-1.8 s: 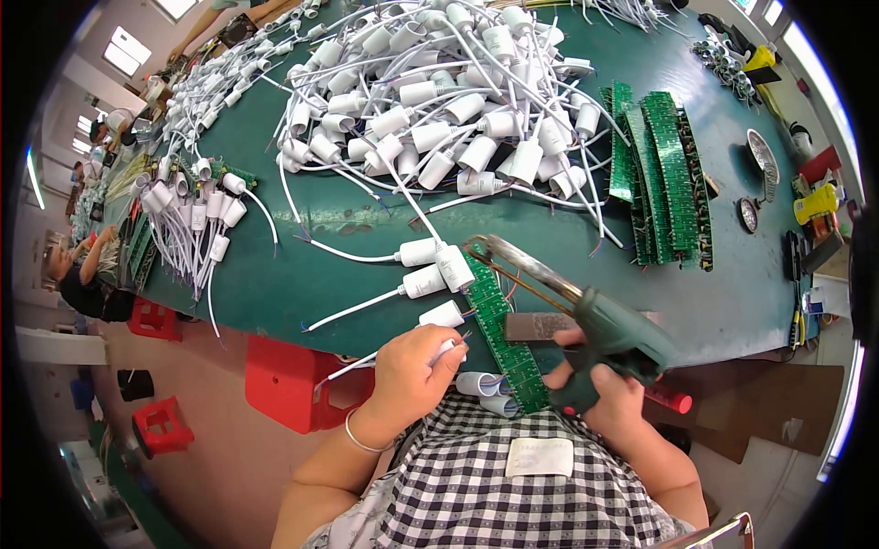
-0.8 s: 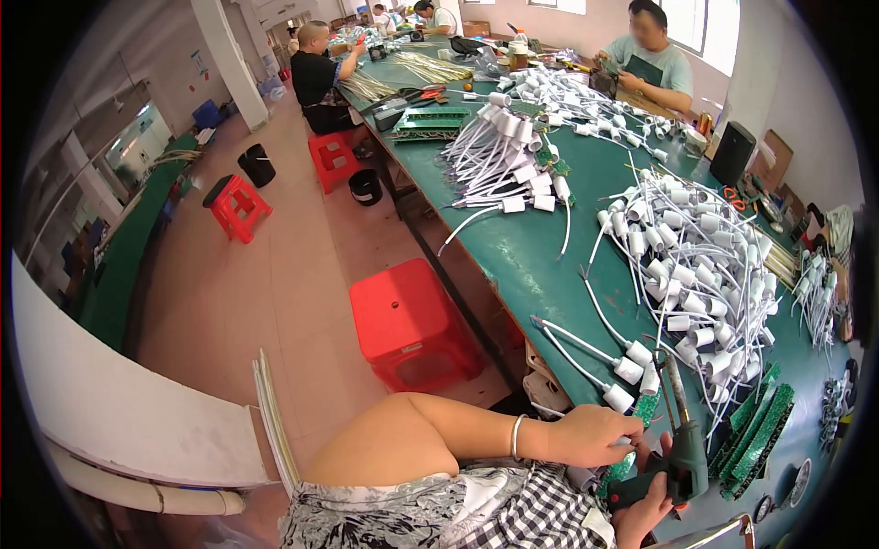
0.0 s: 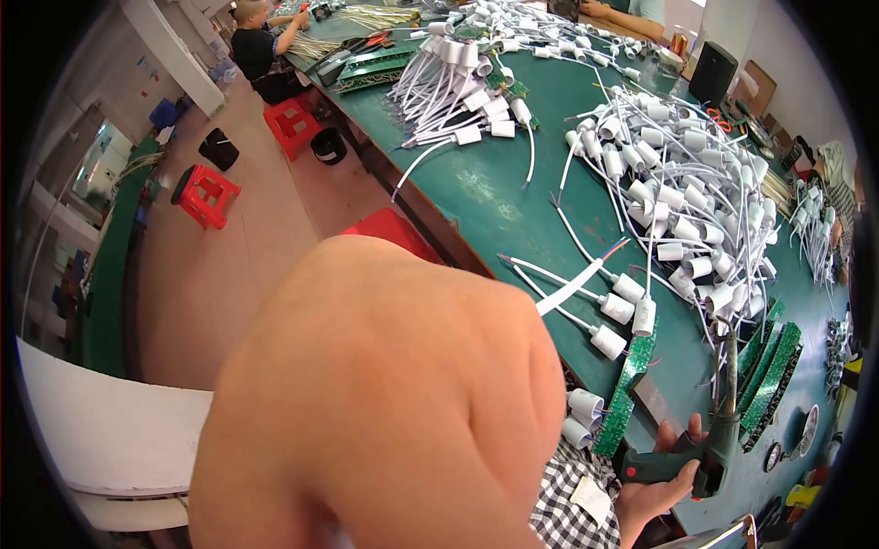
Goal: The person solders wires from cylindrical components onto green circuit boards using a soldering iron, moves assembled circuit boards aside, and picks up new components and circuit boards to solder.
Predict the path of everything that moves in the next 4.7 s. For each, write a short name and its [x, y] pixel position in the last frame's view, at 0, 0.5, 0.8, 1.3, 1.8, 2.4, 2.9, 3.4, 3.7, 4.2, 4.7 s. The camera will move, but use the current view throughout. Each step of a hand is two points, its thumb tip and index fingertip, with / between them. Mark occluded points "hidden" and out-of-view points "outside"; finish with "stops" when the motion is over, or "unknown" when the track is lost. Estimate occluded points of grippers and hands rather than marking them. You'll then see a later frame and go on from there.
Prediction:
green soldering gun: [716, 450] [705, 438] [705, 444] [709, 430] [710, 442] [683, 424] [682, 423] [648, 414] [641, 410] [642, 411] [643, 496]
white lamp socket with cable: hidden hidden hidden hidden hidden hidden [615, 424] [580, 411] [575, 411] [571, 391] [570, 366]
left hand: [456, 508]/[424, 489] [588, 347]/[592, 342] [602, 405]/[608, 396] [574, 376]/[582, 366] [584, 347]/[589, 337] [627, 422]/[632, 415] [617, 430]/[634, 415] [608, 414]/[619, 407] [605, 414]/[615, 405] [610, 393]/[618, 386] [595, 365]/[599, 363]
right hand: [698, 463]/[709, 428] [690, 454]/[692, 427] [691, 469]/[683, 435] [693, 450]/[683, 415] [690, 467]/[677, 431] [635, 438]/[638, 422] [633, 431]/[656, 412] [611, 423]/[626, 408] [605, 423]/[618, 404] [601, 426]/[622, 403] [622, 493]/[634, 477]

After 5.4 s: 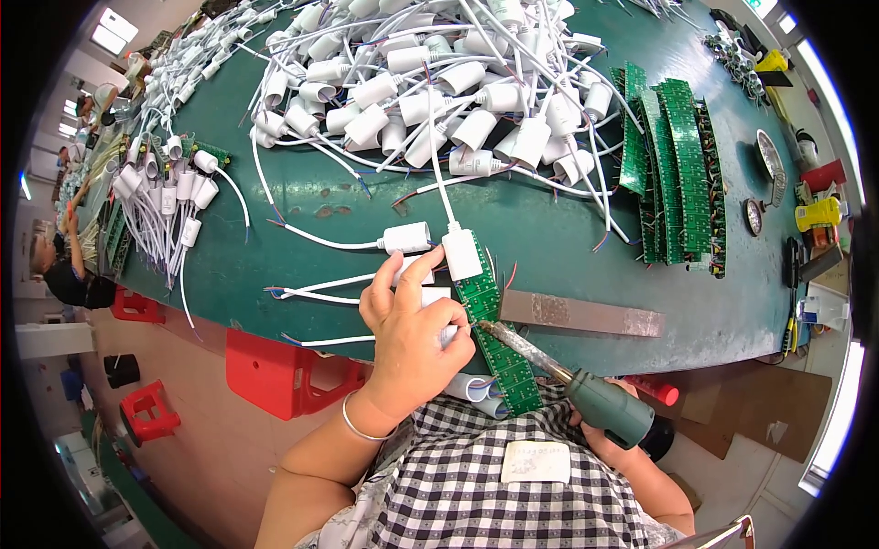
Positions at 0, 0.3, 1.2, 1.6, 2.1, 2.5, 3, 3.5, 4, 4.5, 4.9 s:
green soldering gun: [593, 398] [592, 399] [592, 394] [627, 389] [649, 382] [662, 370] [667, 361] [661, 354] [623, 386] [621, 397] [606, 410]
white lamp socket with cable: [446, 335] [448, 333] [449, 332] [449, 333] [448, 332] [440, 334] [437, 319] stops
white lamp socket with cable: hidden hidden hidden hidden hidden hidden [336, 122] [125, 195] [450, 370] [439, 363] [453, 350]
left hand: [456, 332]/[453, 333] [455, 332]/[455, 331] [457, 332]/[455, 333] [456, 331]/[454, 332] [456, 328]/[451, 328] [447, 318]/[435, 294] [356, 154]/[331, 128] [122, 195]/[117, 178] [466, 369]/[458, 357] [462, 362]/[462, 356] [463, 349]/[459, 345]
right hand: [571, 419]/[577, 398] [573, 419]/[578, 400] [570, 424]/[570, 403] [589, 414]/[589, 392] [616, 414]/[611, 367] [633, 406]/[635, 360] [643, 392]/[647, 358] [631, 367]/[635, 334] [600, 416]/[590, 373] [586, 426]/[593, 394] [586, 438]/[594, 408]

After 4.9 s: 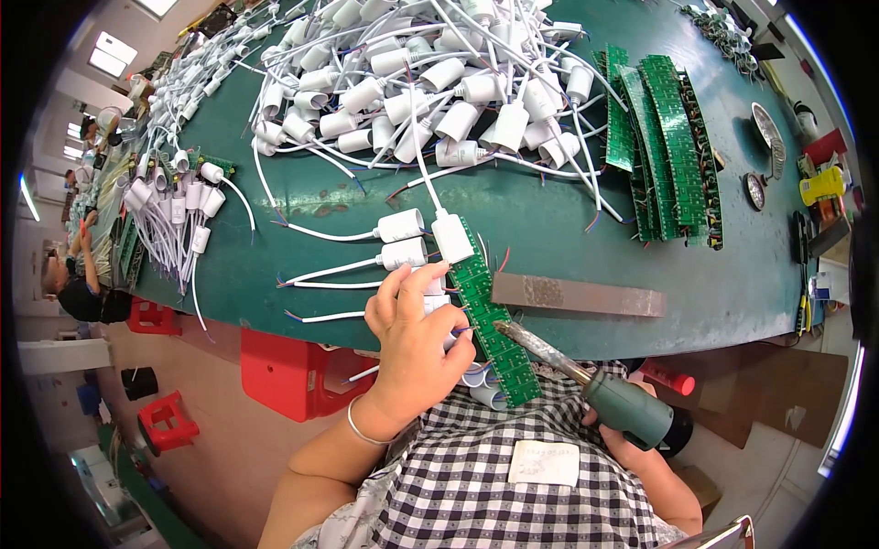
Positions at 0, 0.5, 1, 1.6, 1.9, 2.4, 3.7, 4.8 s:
green soldering gun: [611, 397] [600, 394] [608, 402] [612, 402] [609, 399] [595, 391] [640, 378] [710, 338]
white lamp socket with cable: [449, 338] [450, 339] [450, 338] [438, 344] [446, 336] [447, 335] [457, 302] [457, 302]
left hand: [460, 338]/[457, 333] [461, 339]/[458, 335] [460, 339]/[458, 333] [459, 344]/[453, 336] [461, 334]/[457, 333] [457, 336]/[456, 335] [395, 287]/[381, 278] [264, 174]/[244, 120]
right hand: [592, 426]/[599, 394] [580, 426]/[582, 402] [589, 417]/[595, 413] [585, 432]/[589, 407] [593, 416]/[591, 402] [586, 413]/[588, 389] [611, 408]/[612, 375] [698, 377]/[663, 336]

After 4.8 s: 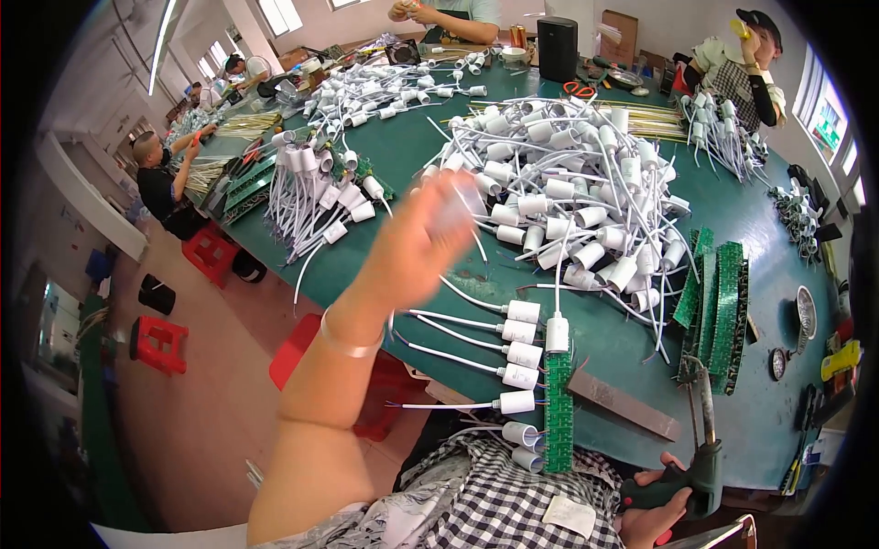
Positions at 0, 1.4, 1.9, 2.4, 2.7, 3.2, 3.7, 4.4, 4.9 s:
green soldering gun: [705, 464] [671, 404] [658, 414] [659, 408] [649, 408] [654, 412] [644, 413] [677, 422] [646, 488]
white lamp socket with cable: [460, 203] hidden hidden [585, 438] [583, 439] [580, 436] [574, 445] [534, 424] [508, 410]
left hand: [471, 230]/[472, 184] [570, 421]/[572, 407] [590, 439]/[594, 433] [584, 447]/[594, 435] [580, 447]/[586, 439] [583, 445]/[587, 432] [573, 450]/[576, 436] [535, 419]/[535, 412] [517, 411]/[516, 407]
right hand: [687, 491]/[668, 459] [625, 447]/[623, 431] [600, 440]/[600, 418] [598, 452]/[619, 425] [595, 452]/[617, 423] [597, 445]/[622, 414] [591, 445]/[615, 415] [609, 460]/[617, 440] [611, 496]/[620, 473]

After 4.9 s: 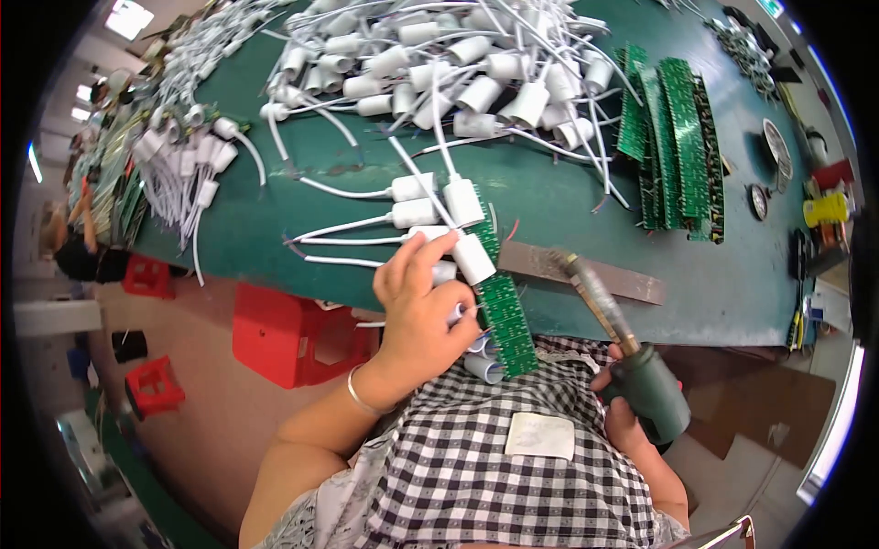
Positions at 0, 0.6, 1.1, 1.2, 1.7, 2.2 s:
green soldering gun: [644, 376] [616, 402] [610, 403] [610, 403] [605, 398] [612, 398]
white lamp socket with cable: [455, 314] [470, 324] stops
left hand: [467, 312]/[462, 308] [477, 324]/[474, 325] stops
right hand: [605, 390]/[610, 360] [592, 423]/[598, 400] [585, 421]/[584, 406] stops

